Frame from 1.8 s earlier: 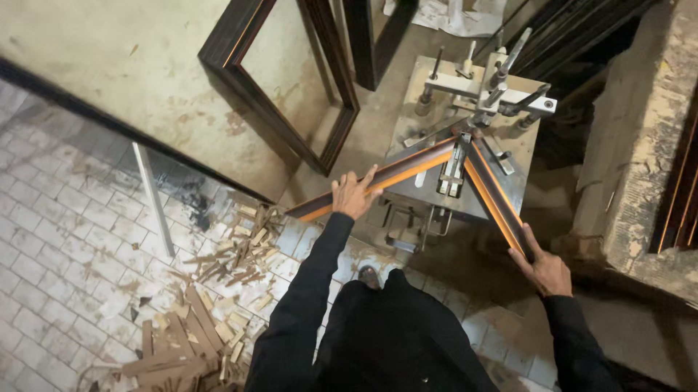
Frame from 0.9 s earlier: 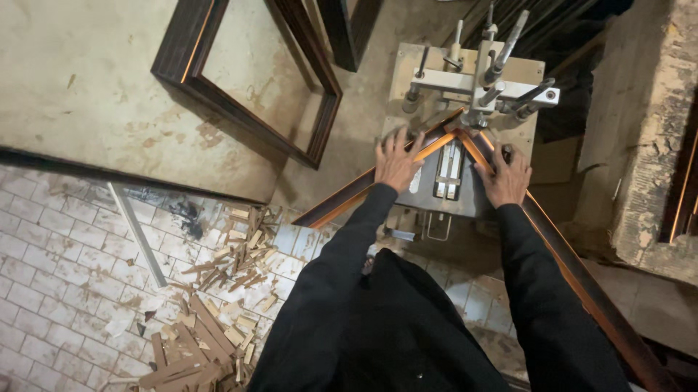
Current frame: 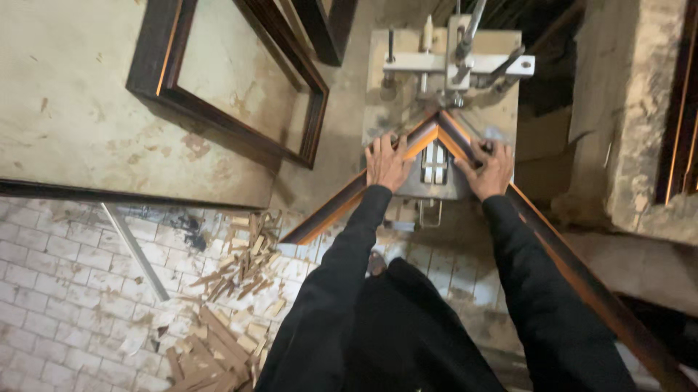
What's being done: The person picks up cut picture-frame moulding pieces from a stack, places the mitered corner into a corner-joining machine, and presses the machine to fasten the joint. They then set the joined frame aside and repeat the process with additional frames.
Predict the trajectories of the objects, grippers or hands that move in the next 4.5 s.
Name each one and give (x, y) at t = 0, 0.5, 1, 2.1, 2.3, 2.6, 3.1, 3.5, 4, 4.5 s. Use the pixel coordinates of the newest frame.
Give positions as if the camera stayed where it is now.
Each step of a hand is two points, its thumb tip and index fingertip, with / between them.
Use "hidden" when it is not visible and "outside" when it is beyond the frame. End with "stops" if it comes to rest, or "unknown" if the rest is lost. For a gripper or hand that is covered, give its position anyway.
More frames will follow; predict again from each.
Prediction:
left hand: (412, 162)/(404, 136) (412, 160)/(401, 135) (412, 160)/(402, 132) (412, 166)/(403, 138) (412, 163)/(402, 135) (414, 155)/(403, 129) (408, 149)/(395, 118) (362, 177)/(342, 169) stops
right hand: (455, 163)/(472, 143) (455, 162)/(470, 144) (454, 163)/(469, 144) (456, 168)/(470, 147) (459, 168)/(472, 145) (455, 160)/(470, 138) (455, 147)/(469, 127) stops

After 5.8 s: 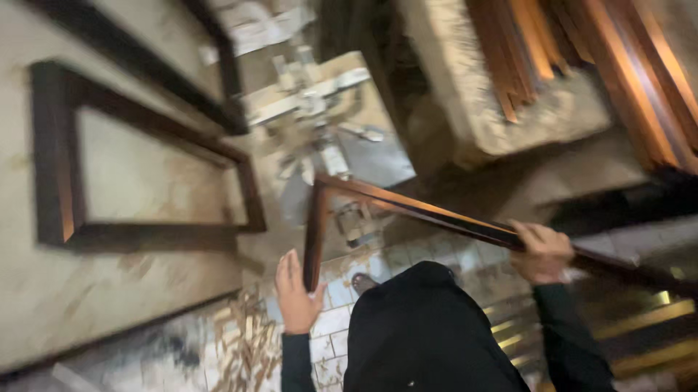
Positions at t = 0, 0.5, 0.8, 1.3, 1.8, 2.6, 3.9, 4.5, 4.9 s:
short brown and orange moulding piece: (315, 234) (402, 278) (536, 276) outside outside (689, 234) hidden hidden hidden
long brown and orange moulding piece: (507, 235) outside outside (678, 255) (695, 249) outside hidden hidden hidden
left hand: (325, 285)/(294, 253) (461, 270)/(487, 252) (506, 276)/(522, 255) (452, 277)/(448, 251) (450, 306)/(438, 278) (436, 312)/(421, 286) (487, 203)/(478, 181) (507, 82)/(475, 74) (492, 92)/(479, 86)
right hand: (518, 248)/(513, 223) (641, 264)/outside outside (654, 248)/(685, 246) (662, 238)/(679, 235) (678, 222)/outside (672, 191)/outside (650, 140)/(673, 106) (669, 184)/(658, 179)

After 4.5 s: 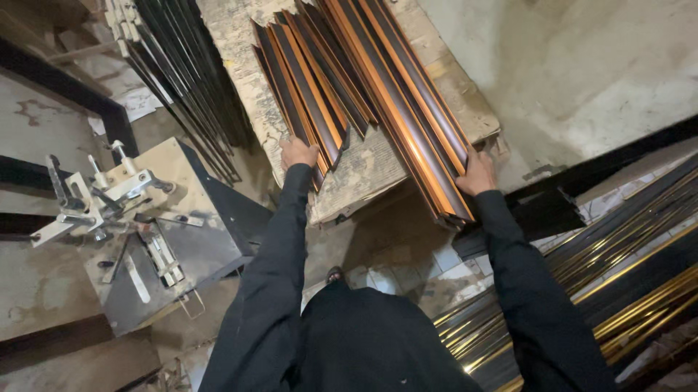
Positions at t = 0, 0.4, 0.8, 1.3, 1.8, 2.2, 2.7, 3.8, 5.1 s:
short brown and orange moulding piece: (286, 109) (279, 108) (268, 160) (187, 223) (141, 318) (150, 333) (129, 298) (134, 308) (142, 325)
long brown and orange moulding piece: (425, 87) (429, 94) (437, 135) (393, 112) (394, 180) (315, 273) (308, 249) (274, 253) (283, 265)
left hand: (321, 141)/(293, 137) (306, 154)/(299, 148) (312, 255)/(298, 238) (289, 320)/(248, 303) outside outside (129, 345)/(101, 328) (163, 256)/(140, 246) (171, 267)/(147, 259)
right hand: (458, 173)/(468, 141) (481, 211)/(475, 206) (502, 309)/(512, 275) (390, 211)/(398, 191) (362, 227)/(367, 213) (304, 278)/(294, 250) (282, 252)/(272, 227) (182, 239)/(182, 217) (197, 252)/(196, 231)

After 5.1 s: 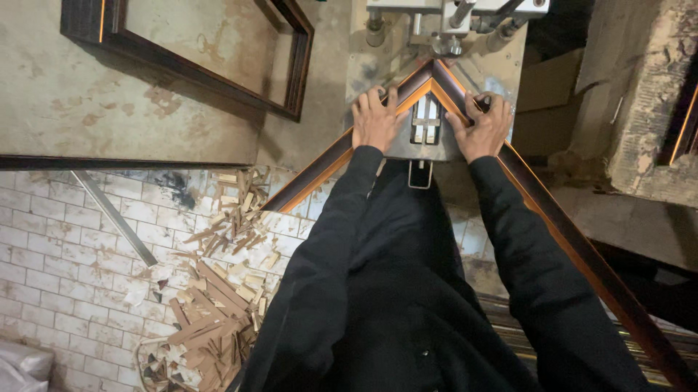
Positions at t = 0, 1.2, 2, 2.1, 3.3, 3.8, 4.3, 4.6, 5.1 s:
short brown and orange moulding piece: (345, 148) (353, 130) (348, 132) (347, 127) (347, 130) (346, 130) (348, 131) (348, 127) (359, 161)
long brown and orange moulding piece: (543, 205) (462, 86) (546, 186) (551, 181) (548, 195) (549, 199) (546, 193) (552, 200) (566, 262)
left hand: (406, 111)/(392, 85) (410, 99)/(398, 70) (411, 94)/(398, 65) (413, 89)/(399, 60) (354, 137)/(329, 123) (353, 132)/(329, 120) (352, 136)/(329, 123) (348, 147)/(314, 113) (315, 220)/(298, 181)
right hand: (446, 117)/(466, 94) (442, 95)/(468, 72) (449, 99)/(470, 73) (450, 91)/(471, 66) (446, 109)/(464, 86) (448, 103)/(465, 80) (445, 106)/(464, 82) (467, 135)/(486, 104) (563, 267)/(578, 250)

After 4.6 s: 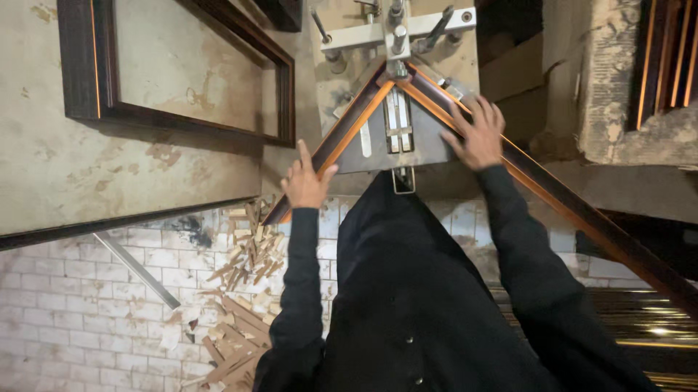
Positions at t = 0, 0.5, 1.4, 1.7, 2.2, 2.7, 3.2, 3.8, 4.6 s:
short brown and orange moulding piece: (332, 147) (348, 176) (485, 263) (588, 291) outside outside outside hidden hidden
long brown and orange moulding piece: (534, 180) (566, 237) outside outside outside outside outside outside hidden
left hand: (336, 165)/(298, 141) (318, 238)/(296, 205) (542, 278)/(563, 274) (566, 294)/(598, 277) (481, 271)/(480, 245) (477, 282)/(474, 254) (473, 287)/(466, 258) (486, 283)/(480, 256) (628, 82)/(595, 69)
right hand: (443, 134)/(454, 103) (565, 243)/(575, 223) outside outside (686, 306)/(697, 308) outside outside outside outside

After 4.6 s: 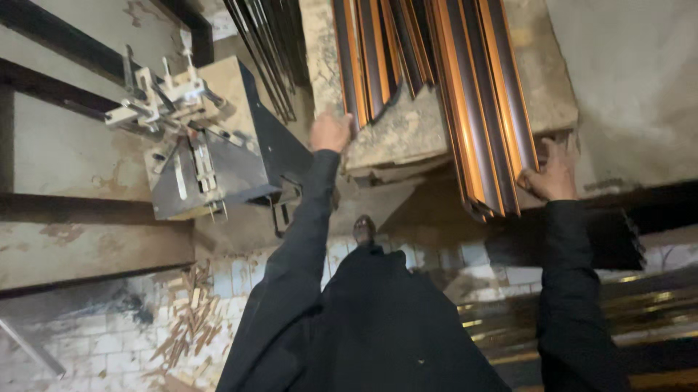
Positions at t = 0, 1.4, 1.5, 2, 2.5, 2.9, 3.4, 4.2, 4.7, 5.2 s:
short brown and orange moulding piece: (345, 63) (328, 116) (315, 135) (240, 183) (205, 244) (165, 240) (166, 200) (168, 198) (177, 202) (176, 216)
long brown and orange moulding piece: (506, 76) (527, 115) (531, 123) (466, 133) (400, 150) (334, 247) (339, 214) (313, 192) (319, 194) (312, 204)
left hand: (355, 114)/(336, 110) (318, 172)/(321, 162) (307, 206)/(306, 184) (294, 270)/(264, 244) (207, 291)/(185, 271) (177, 266)/(147, 244) (180, 210)/(156, 192) (203, 181)/(184, 158) (214, 165)/(198, 149) (215, 175)/(197, 158)
right hand: (522, 167)/(545, 133) (547, 236)/(557, 220) (548, 258)/(562, 239) (451, 224)/(472, 203) (381, 230)/(408, 210) (315, 242)/(316, 207) (311, 208)/(308, 177) (230, 155)/(225, 136) (241, 157)/(240, 132) (233, 167)/(235, 146)

